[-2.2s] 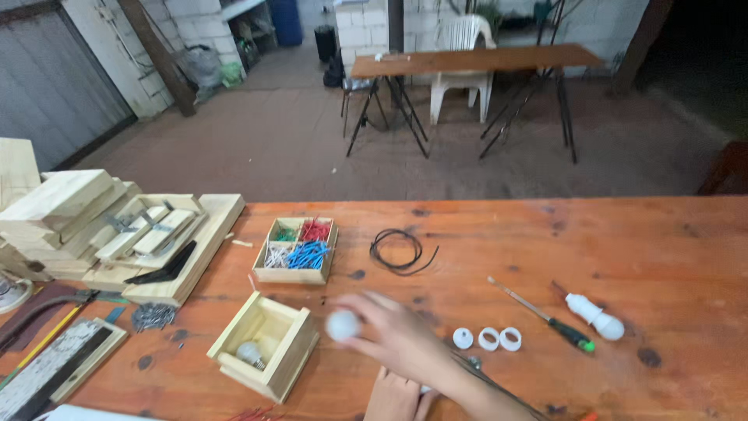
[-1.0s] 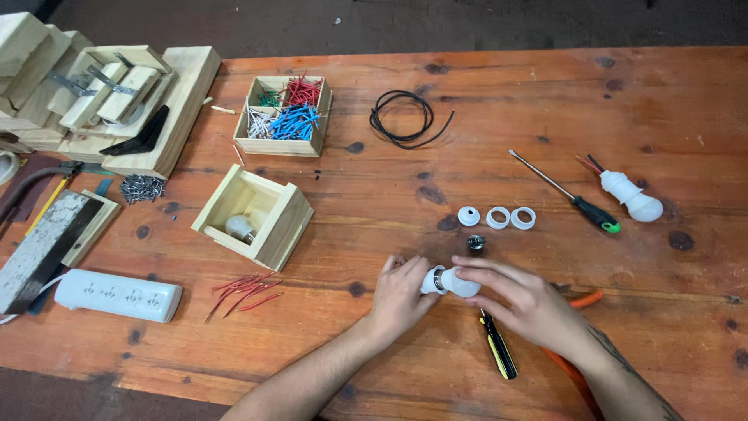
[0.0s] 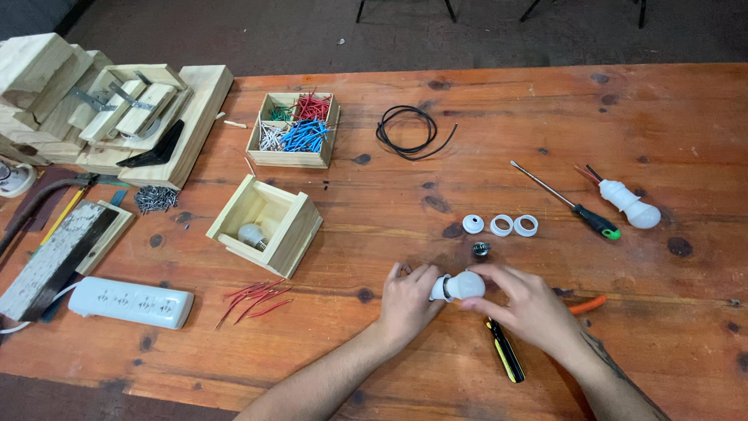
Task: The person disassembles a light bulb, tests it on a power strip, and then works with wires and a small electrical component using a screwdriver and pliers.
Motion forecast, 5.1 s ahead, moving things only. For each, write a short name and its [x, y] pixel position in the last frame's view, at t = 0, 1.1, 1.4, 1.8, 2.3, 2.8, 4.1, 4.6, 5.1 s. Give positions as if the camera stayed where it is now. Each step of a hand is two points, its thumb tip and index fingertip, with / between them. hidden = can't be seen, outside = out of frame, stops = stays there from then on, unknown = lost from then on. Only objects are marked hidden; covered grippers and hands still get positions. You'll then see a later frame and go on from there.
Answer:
white light bulb: [465, 285] [464, 286] [465, 287] [465, 288] [461, 285] [461, 284] [339, 254] [261, 275] [295, 257]
white lamp socket with wire leads: [439, 289] [439, 286] [441, 288] [440, 288] [438, 285] [437, 285] [353, 284] [284, 299] [312, 286]
left hand: [442, 295]/[433, 284] [443, 291]/[433, 278] [443, 295]/[435, 281] [440, 294]/[437, 279] [439, 294]/[434, 280] [437, 294]/[433, 279] [350, 287]/[362, 261] [274, 294]/[286, 268] [299, 286]/[324, 269]
right hand: [465, 307]/[474, 277] [472, 306]/[460, 273] [471, 286]/[487, 286] [469, 293]/[473, 283] [467, 302]/[458, 270] [462, 299]/[454, 266] [386, 309]/[380, 283] [309, 331]/[304, 313] [330, 324]/[331, 319]

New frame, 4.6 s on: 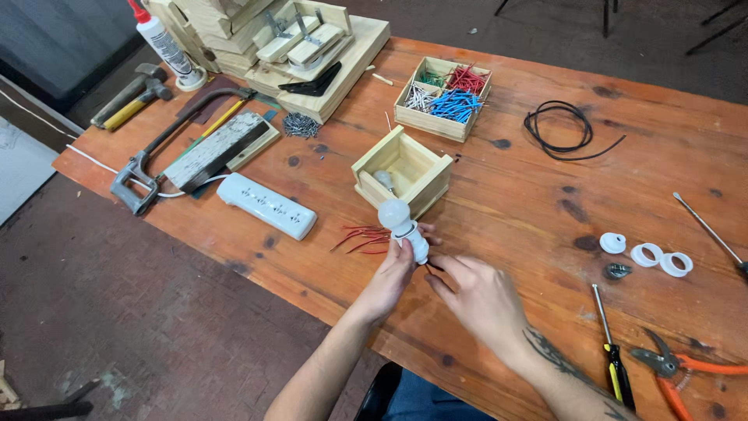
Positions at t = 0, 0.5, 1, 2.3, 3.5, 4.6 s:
white light bulb: [395, 216] [438, 210] [433, 223] [354, 237] [328, 228] [291, 160]
white lamp socket with wire leads: [413, 244] [448, 241] [446, 254] [375, 261] [339, 252] [284, 185]
left hand: [406, 237]/[415, 219] [436, 236]/[457, 231] [441, 256]/[464, 249] [385, 266]/[382, 246] [335, 260]/[343, 240] [262, 237]/[262, 229]
right hand: [431, 280]/[431, 263] [458, 280]/[459, 277] [456, 288]/[459, 280] [391, 282]/[405, 290] [346, 264]/[345, 226] [274, 193]/[281, 176]

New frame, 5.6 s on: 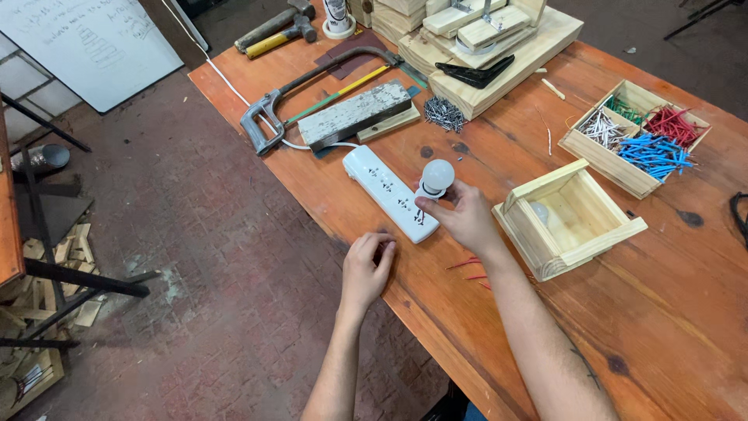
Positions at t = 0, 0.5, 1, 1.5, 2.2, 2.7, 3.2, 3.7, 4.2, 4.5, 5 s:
left hand: [393, 244]/[393, 241] [393, 244]/[394, 244] [393, 244]/[393, 244] [411, 225]/[413, 212] [413, 216]/[410, 212] [381, 226]/[385, 218] [348, 205]/[346, 195] [351, 189]/[352, 182] [367, 172]/[354, 185] [363, 173]/[353, 183] [348, 177]/[362, 159]

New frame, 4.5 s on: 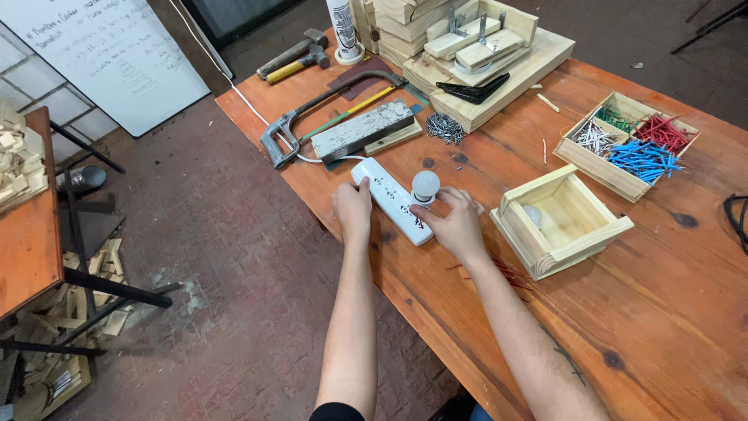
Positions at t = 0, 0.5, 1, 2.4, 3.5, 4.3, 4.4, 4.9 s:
left hand: [368, 181]/[360, 191] [355, 185]/[368, 169] [354, 189]/[379, 165] [350, 188]/[374, 164] [349, 195]/[378, 164] [359, 195]/[379, 164] [356, 193]/[378, 165] [358, 175]/[378, 163]

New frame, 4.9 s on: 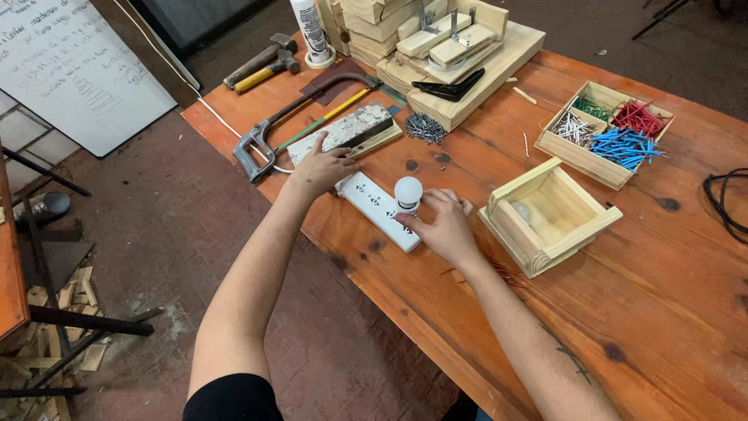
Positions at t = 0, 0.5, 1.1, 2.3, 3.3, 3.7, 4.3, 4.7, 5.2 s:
white light bulb: [408, 191] [409, 189] [498, 204] outside outside outside outside outside outside
white lamp socket with wire leads: [406, 209] [406, 208] [477, 233] outside outside outside outside outside outside
left hand: [336, 183]/[357, 169] [331, 213]/[346, 175] [432, 287]/[425, 247] outside outside outside outside outside outside
right hand: [395, 217]/[408, 203] [398, 215]/[409, 199] [466, 239]/[481, 220] outside outside outside outside outside outside

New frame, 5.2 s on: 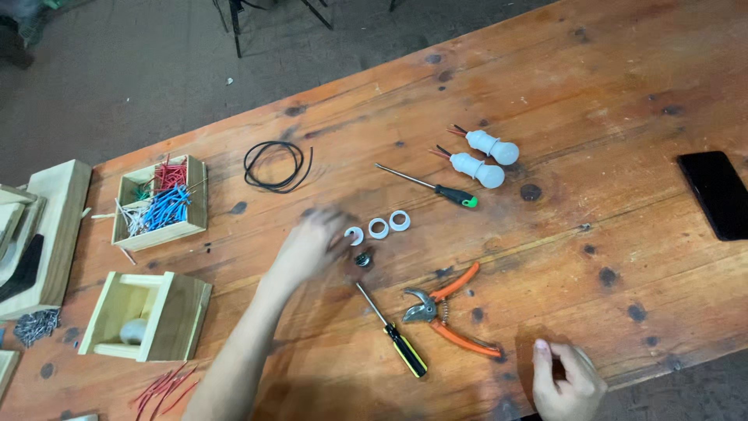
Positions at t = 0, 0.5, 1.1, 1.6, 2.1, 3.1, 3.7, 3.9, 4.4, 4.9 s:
small black and metal socket insert: [363, 260] [363, 260] [362, 258] [351, 336] [344, 341] [329, 352] stops
short red wire piece: [162, 387] [162, 387] [162, 387] [162, 387] [162, 387] hidden [113, 411] [123, 409] [139, 400] [139, 397]
left hand: [357, 235]/[353, 225] [329, 300]/[326, 301] [318, 289]/[315, 288] [314, 289]/[311, 287] [194, 412]/[193, 394] outside outside outside outside outside
right hand: [544, 341]/[543, 349] [492, 324]/[493, 326] [362, 270]/[353, 250] [348, 353]/[341, 330] [300, 390]/[303, 367] [150, 401]/[157, 410] [103, 416]/[100, 413] [130, 406]/[130, 404] [163, 399]/[165, 396] [151, 380]/[157, 384]

